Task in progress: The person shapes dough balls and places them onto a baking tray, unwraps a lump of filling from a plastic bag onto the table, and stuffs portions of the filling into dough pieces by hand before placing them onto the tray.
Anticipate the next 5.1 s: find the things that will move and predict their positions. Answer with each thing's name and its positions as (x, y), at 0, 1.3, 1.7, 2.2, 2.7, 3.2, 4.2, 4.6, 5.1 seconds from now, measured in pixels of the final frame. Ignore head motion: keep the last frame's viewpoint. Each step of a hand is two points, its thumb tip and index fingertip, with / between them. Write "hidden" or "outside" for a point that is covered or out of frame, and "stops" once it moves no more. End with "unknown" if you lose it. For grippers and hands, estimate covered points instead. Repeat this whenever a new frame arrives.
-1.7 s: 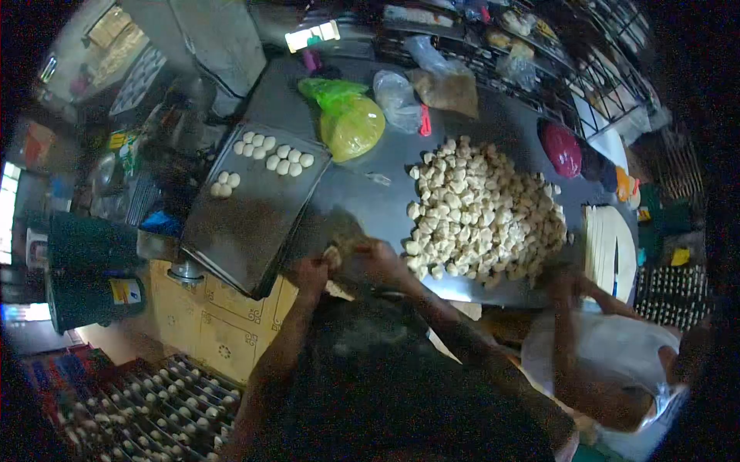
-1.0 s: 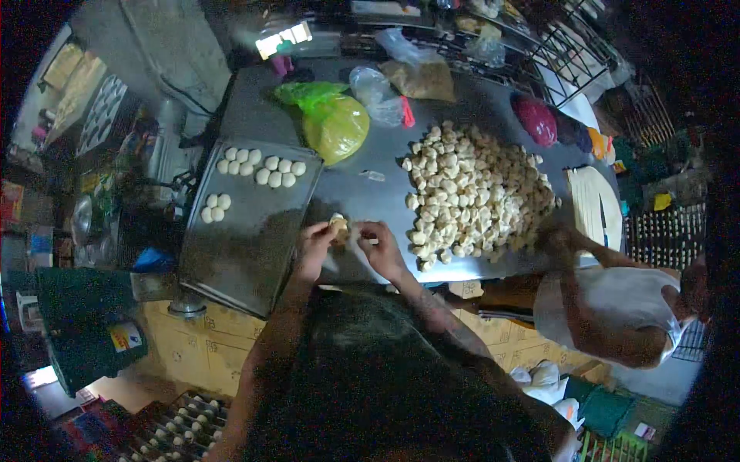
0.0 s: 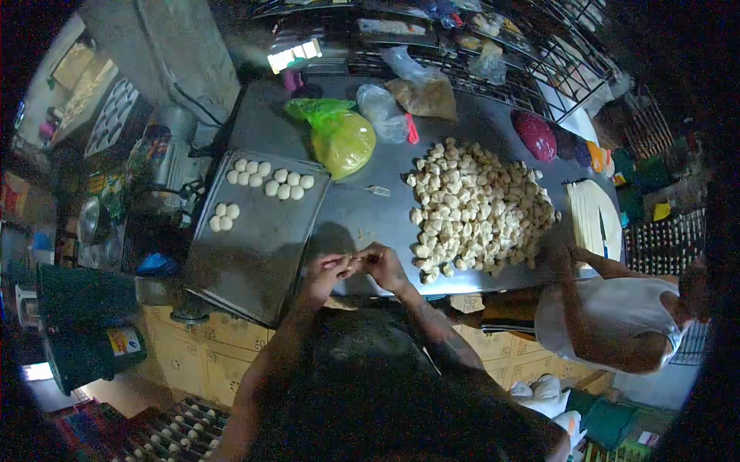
small white dough ball: (353, 264) (257, 233) (242, 209) stops
small white dough ball: hidden hidden hidden (431, 207) (344, 274) (313, 280) (331, 283) (342, 251) (356, 257)
left hand: (348, 264)/(351, 260) (259, 241)/(257, 233) (245, 222)/(244, 207) (315, 276)/(302, 265) (341, 278)/(340, 277) (318, 284)/(317, 282) (326, 285)/(325, 283) (333, 241)/(340, 243) (350, 257)/(350, 265)
right hand: (357, 265)/(356, 258) (284, 235)/(277, 224) (391, 245)/(390, 231) (430, 224)/(429, 211) (354, 273)/(349, 265) (350, 269)/(344, 256) (364, 262)/(362, 256) (351, 248)/(349, 242) (368, 256)/(361, 249)

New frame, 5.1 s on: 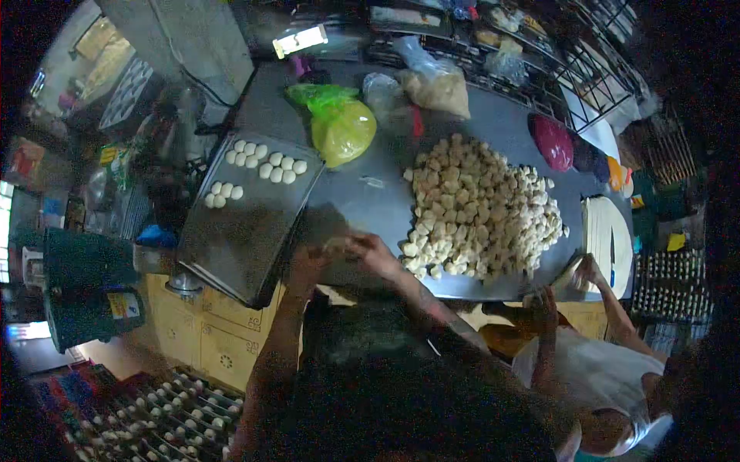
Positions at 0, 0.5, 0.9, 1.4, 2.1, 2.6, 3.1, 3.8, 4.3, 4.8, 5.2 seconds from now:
green plastic bag: (339, 122) (339, 122) (339, 122) (339, 122) (339, 122) (339, 122) (338, 122) (383, 95) (329, 179) (361, 200) (353, 208)
large tan lump of filling: (345, 134) (345, 134) (345, 134) (345, 134) (345, 134) (345, 134) (349, 136) (370, 106) (364, 201) (384, 226) (359, 221)
small white dough ball: (335, 247) (328, 253) (339, 255) (356, 256) (223, 204) (229, 202) stops
metal fork: (371, 181) (371, 181) (371, 181) (371, 181) (371, 181) (371, 171) (390, 163) (392, 160) stops
left hand: (328, 247)/(329, 254) (327, 251)/(324, 242) (332, 258)/(335, 254) (357, 258)/(347, 239) (205, 217)/(213, 205) (230, 207)/(229, 191) (326, 117)/(316, 113) (364, 79)/(363, 80) (282, 162)/(284, 160) (333, 264)/(335, 238) (342, 230)/(345, 212)
right hand: (347, 248)/(342, 240) (335, 251)/(331, 248) (345, 256)/(346, 249) (357, 257)/(357, 257) (275, 224)/(272, 210) (366, 182)/(368, 168) (394, 185)/(395, 174) (401, 154)/(394, 154) (380, 183)/(360, 181) (410, 234)/(396, 222) (407, 213)/(417, 208)

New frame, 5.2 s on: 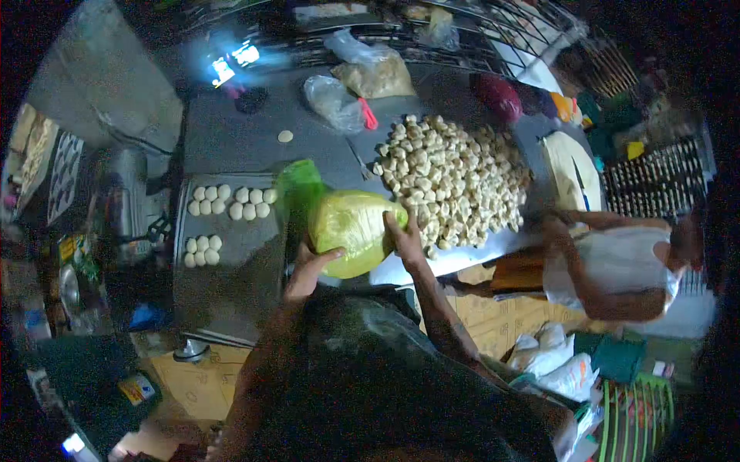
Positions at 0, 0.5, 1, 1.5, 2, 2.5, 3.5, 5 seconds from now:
green plastic bag: (341, 222) (336, 210) (340, 212) (339, 208) (346, 203) (344, 204) (349, 206) (376, 166)
large tan lump of filling: (353, 233) (349, 214) (350, 220) (347, 216) (363, 208) (361, 211) (352, 215) (337, 222)
left hand: (342, 249)/(336, 229) (314, 251)/(302, 248) (311, 237)/(311, 253) (293, 224)/(293, 238) (331, 216)/(319, 213) (339, 238)/(342, 235) (409, 171)/(406, 173) (341, 188)/(328, 168)
right hand: (396, 210)/(401, 202) (394, 207)/(393, 203) (391, 205)/(394, 211) (394, 197)/(393, 212) (395, 195)/(395, 196) (397, 220)/(389, 207) (388, 218)/(407, 176) (394, 154)/(390, 146)

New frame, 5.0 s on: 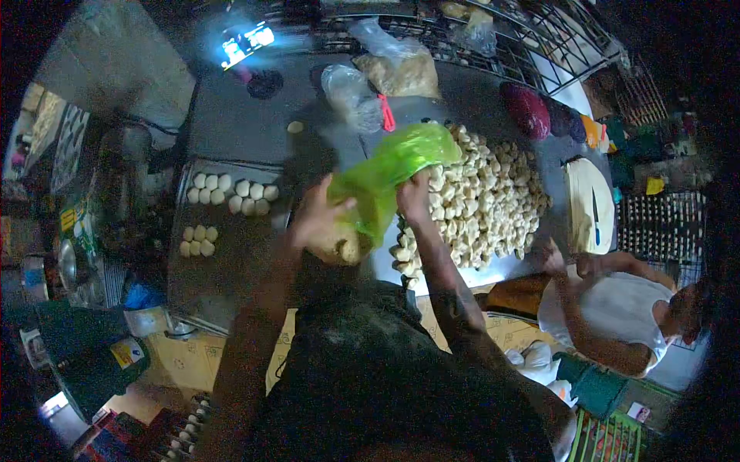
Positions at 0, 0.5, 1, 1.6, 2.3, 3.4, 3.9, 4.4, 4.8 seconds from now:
green plastic bag: (387, 173) (375, 103) (332, 90) stops
large tan lump of filling: (336, 233) (347, 217) (344, 218) stops
left hand: (345, 198)/(334, 173) (332, 84)/(332, 78) (325, 160)/(310, 148) (330, 221)/(320, 198) (320, 262)/(306, 238) (211, 269)/(214, 264) (276, 285)/(276, 273) (315, 370)/(309, 359) (307, 372)/(306, 360)
right hand: (407, 169)/(404, 160) (420, 146)/(420, 138) (364, 213)/(376, 184) (341, 232)/(354, 202) (360, 243)/(369, 211) (249, 53)/(257, 54) (319, 195)/(313, 189) (449, 338)/(436, 324) (420, 353)/(414, 329)

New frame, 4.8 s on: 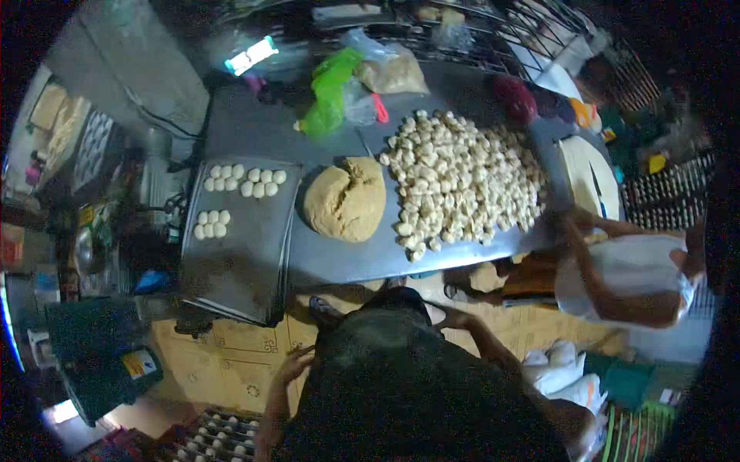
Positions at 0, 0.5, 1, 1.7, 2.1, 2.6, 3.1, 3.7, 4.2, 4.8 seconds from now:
left hand: (314, 355)/(313, 344) (298, 360)/(295, 344) (332, 349)/(323, 328) (331, 324)/(335, 312) (305, 352)/(307, 353) (331, 358)/(334, 339) (340, 379)/(337, 371) (313, 339)/(322, 328) (306, 363)/(310, 348) (332, 348)/(330, 337)
right hand: (430, 328)/(423, 305) (441, 346)/(437, 325) (473, 310)/(465, 292) (401, 324)/(394, 312) (411, 320)/(413, 304) (443, 323)/(438, 314) (440, 323)/(425, 317) (402, 331)/(397, 324) (421, 334)/(421, 320) (457, 319)/(448, 301)

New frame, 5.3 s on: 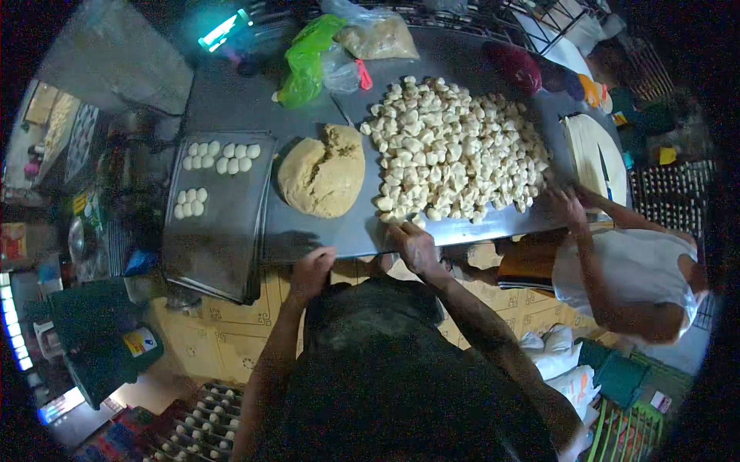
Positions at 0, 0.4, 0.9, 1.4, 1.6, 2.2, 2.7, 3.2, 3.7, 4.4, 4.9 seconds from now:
small white dough ball: (394, 226) (312, 247) (310, 259) (306, 253) (303, 242) (330, 221) (312, 220) (327, 228) (333, 233) (227, 235) (226, 200)
left hand: (332, 257)/(332, 245) (310, 251)/(311, 244) (309, 260)/(308, 254) (311, 252)/(311, 253) (305, 240)/(305, 244) (328, 217)/(330, 217) (307, 220)/(309, 215) (320, 225)/(321, 220) (337, 236)/(329, 219) (221, 234)/(231, 232) (223, 212)/(222, 196)
right hand: (396, 240)/(392, 229) (346, 225)/(349, 215) (348, 222)/(344, 212) (348, 229)/(346, 217) (347, 230)/(343, 219) (346, 232)/(339, 219) (314, 220)/(310, 215) (330, 235)/(327, 223) (353, 241)/(339, 239) (231, 234)/(233, 233) (297, 229)/(292, 221)

